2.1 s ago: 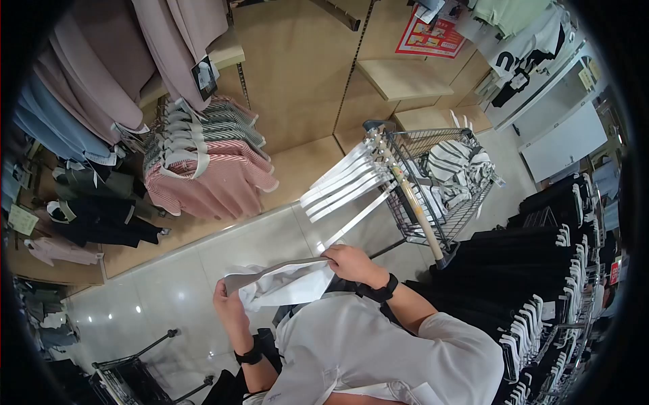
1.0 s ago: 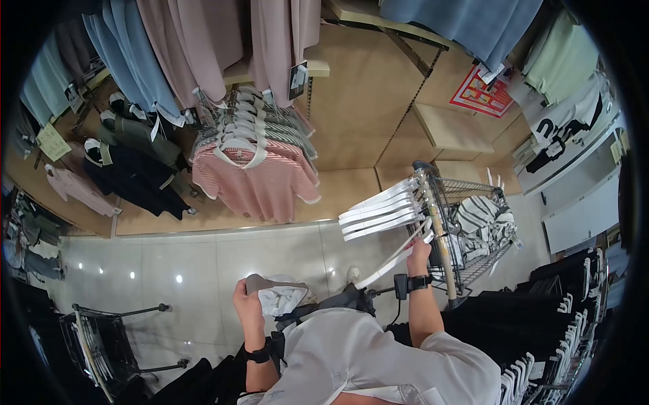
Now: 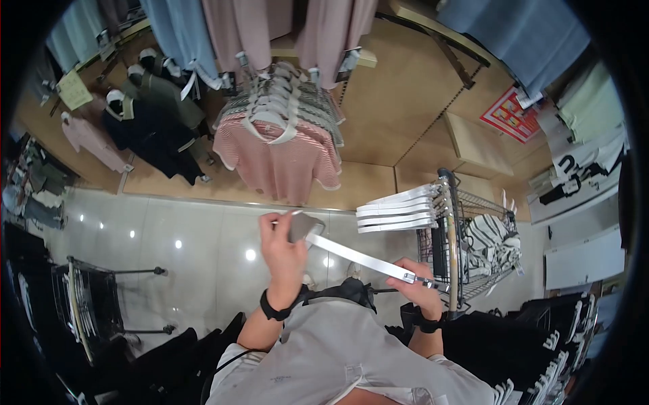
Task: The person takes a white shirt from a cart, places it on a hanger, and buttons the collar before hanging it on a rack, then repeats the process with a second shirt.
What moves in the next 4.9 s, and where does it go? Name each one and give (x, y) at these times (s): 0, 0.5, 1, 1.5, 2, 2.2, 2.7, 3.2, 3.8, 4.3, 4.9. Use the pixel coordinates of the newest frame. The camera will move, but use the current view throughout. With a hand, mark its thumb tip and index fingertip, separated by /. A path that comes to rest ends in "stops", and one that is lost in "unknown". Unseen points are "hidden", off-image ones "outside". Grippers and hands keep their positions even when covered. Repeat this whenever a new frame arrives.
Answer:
white polo shirt with brown collar: (304, 235) (291, 234) (289, 219) (291, 245) (301, 249) (319, 250) (334, 260) (315, 253) (316, 240) (347, 251) (372, 301)
white hanger with metal hook: (370, 263) (377, 260) (382, 252) (346, 209) (300, 209) (297, 213) (307, 233) (348, 229) (372, 223) (412, 241) (422, 274)
left hand: (291, 237)/(291, 211) (354, 278)/(355, 242) (347, 253)/(357, 229) (270, 220)/(272, 202) (244, 233)/(241, 220) (233, 235)/(232, 219) (245, 245)/(244, 228) (262, 234)/(264, 220) (346, 266)/(334, 247) (341, 281)/(334, 266) (374, 331)/(374, 323)
right hand: (386, 281)/(393, 275) (361, 259)/(362, 252) (375, 261)/(379, 251) (401, 238)/(403, 234) (380, 229)/(378, 222) (411, 230)/(410, 219) (411, 250)/(425, 215) (373, 261)/(391, 241) (408, 265)/(415, 249) (437, 285)/(436, 269) (417, 291)/(415, 292)

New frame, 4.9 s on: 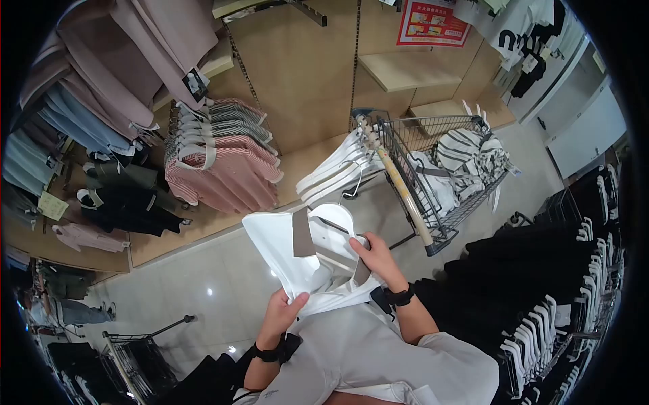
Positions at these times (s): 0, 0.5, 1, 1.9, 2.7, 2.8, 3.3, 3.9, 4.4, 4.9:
white polo shirt with brown collar: (299, 265) (300, 274) (314, 286) (304, 269) (307, 264) (307, 265) (311, 265) (313, 269) (324, 273) (331, 277)
white hanger with metal hook: (331, 221) (322, 245) (318, 254) (322, 244) (327, 241) (326, 242) (329, 242) (331, 243) (330, 250) (330, 265)
left hand: (306, 294)/(308, 286) (320, 297)/(324, 291) (296, 280)/(308, 271) (306, 274)/(308, 269) (316, 280)/(316, 272) (318, 282)/(318, 272) (321, 285)/(324, 276) (312, 290)/(315, 281) (312, 296)/(317, 292) (333, 281)/(327, 290)
right hand: (351, 239)/(359, 241) (343, 253)/(340, 262) (336, 266)/(338, 258) (327, 294)/(325, 287) (330, 279)/(328, 272) (330, 279)/(330, 272) (332, 282)/(335, 269) (339, 280)/(338, 273) (345, 287)/(336, 279) (342, 296)/(332, 292)

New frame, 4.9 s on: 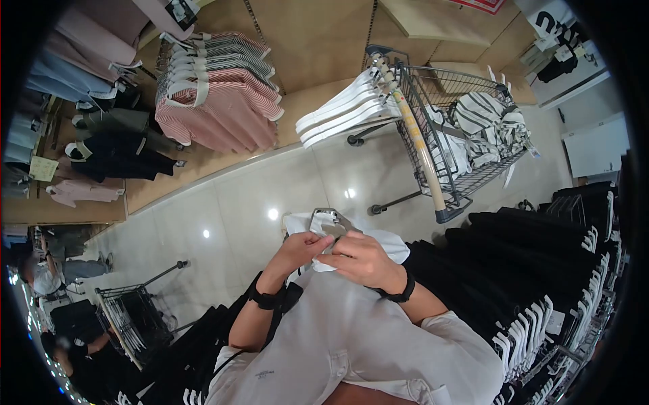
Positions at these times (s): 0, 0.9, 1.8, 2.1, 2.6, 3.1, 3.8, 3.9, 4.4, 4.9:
white polo shirt with brown collar: (324, 235) (337, 227) (327, 214) (311, 214) (307, 210) (315, 203) (298, 200) (295, 197) (265, 199) (245, 194)
white hanger with metal hook: (324, 220) (336, 211) (341, 196) (326, 194) (319, 194) (329, 187) (310, 182) (303, 181) hidden hidden
left hand: (327, 238)/(319, 248) (319, 231)/(316, 234) (318, 229)/(318, 226) (307, 235)/(310, 231) (303, 234)/(305, 231) (313, 225)/(315, 221) (294, 218)/(296, 215) (293, 215)/(295, 213) (271, 195)/(272, 179) (266, 213)/(270, 213)
right hand: (335, 262)/(323, 257) (348, 256)/(339, 251) (332, 246)/(329, 231) (321, 245)/(318, 231) (320, 240)/(317, 227) (323, 227)/(329, 217) (320, 217)/(319, 210) (312, 218)/(314, 212) (274, 227)/(276, 223) (275, 226)/(267, 216)

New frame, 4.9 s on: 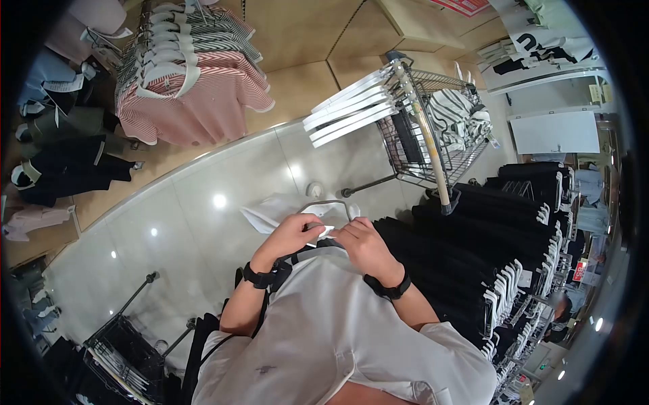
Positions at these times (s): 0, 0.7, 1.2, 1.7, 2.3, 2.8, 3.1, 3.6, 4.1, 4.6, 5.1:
white polo shirt with brown collar: (294, 213) (288, 225) (297, 223) (297, 237) (289, 227) (272, 231) (269, 233) (273, 244) (280, 247) (283, 223) (256, 217)
white hanger with metal hook: hidden hidden hidden (300, 239) hidden hidden hidden hidden hidden (280, 226) (285, 215)
left hand: (323, 230)/(323, 229) (325, 245)/(325, 241) (317, 245)/(318, 243) (296, 226)/(284, 227) (287, 250)/(289, 246) (287, 254)/(290, 248) (289, 257)/(290, 250) (294, 275)/(294, 266) (296, 279)/(295, 267) (254, 235)/(255, 216) (245, 204)/(255, 181)
right hand: (344, 244)/(336, 236) (334, 249)/(336, 241) (328, 247)/(329, 241) (321, 274)/(320, 271) (313, 247)/(314, 244) (309, 239)/(303, 239) (303, 240)/(302, 238) (307, 255)/(306, 252) (308, 253)/(308, 252) (295, 241)/(285, 239) (323, 238)/(317, 232)

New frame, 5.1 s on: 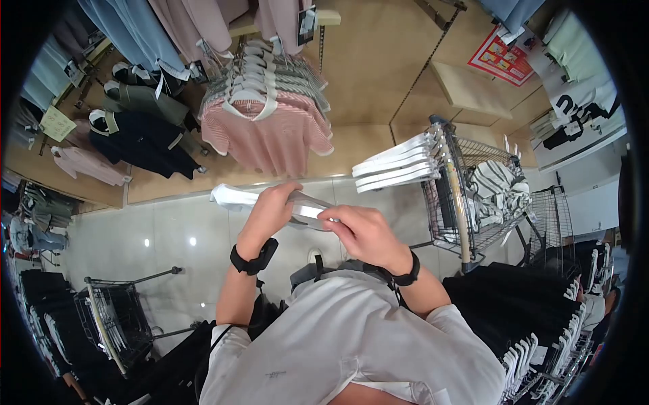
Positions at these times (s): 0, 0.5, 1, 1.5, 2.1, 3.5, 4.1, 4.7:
white polo shirt with brown collar: (289, 206) (311, 188) (315, 189) (317, 161) (320, 27) (353, 98) (388, 91) (385, 63)
white hanger with metal hook: (310, 212) (356, 185) (331, 113) (369, 49) hidden (412, 54) (439, 50) (416, 15)
left hand: (285, 203)/(297, 189) (311, 190)/(307, 168) (278, 142)/(259, 121) (194, 137)/(179, 131) (128, 38)/(129, 38) (268, 91)/(273, 83) (338, 62)/(330, 63) (342, 44)/(334, 49)
right hand: (330, 226)/(327, 218) (380, 152)/(376, 138) (404, 167)/(409, 148) (457, 112)/(468, 106) outside (439, 69)/(440, 64) (454, 70)/(456, 67) (436, 33)/(438, 31)

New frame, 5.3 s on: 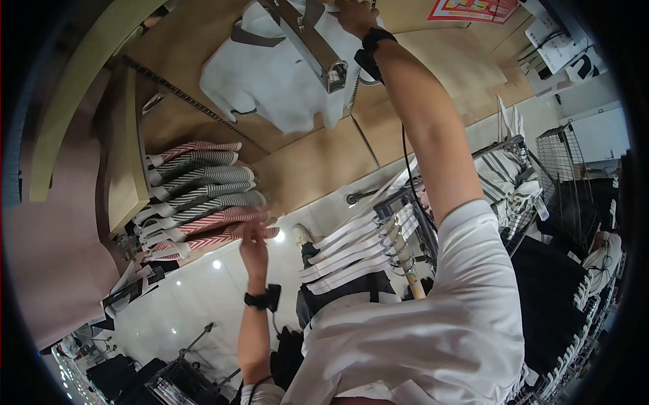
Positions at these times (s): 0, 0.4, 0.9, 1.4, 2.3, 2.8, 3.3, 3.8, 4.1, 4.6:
white polo shirt with brown collar: (279, 76) (265, 89) (264, 91) (279, 85) stops
white hanger with metal hook: (269, 15) (257, 23) (261, 16) stops
metal shopping cart: (467, 213) (467, 213) (467, 213) (467, 213) (462, 227) (456, 237) (458, 236) (454, 226) stops
left hand: (257, 230)/(256, 225) (270, 275)/(270, 271) (276, 299)/(275, 295) (285, 292)/(283, 290) (318, 286)/(303, 272) (295, 317)/(288, 309) (312, 311)/(308, 305) (359, 326)/(355, 322) (363, 347)/(358, 344) (369, 359)/(358, 357)
right hand: (335, 14)/(338, 6) (283, 15)/outside (284, 5)/outside (337, 62)/(351, 44) (422, 317)/(441, 288) (485, 259)/(487, 254) (500, 298)/(503, 291) (462, 269)/(461, 263) (459, 245)/(455, 243) (443, 242)/(441, 242)

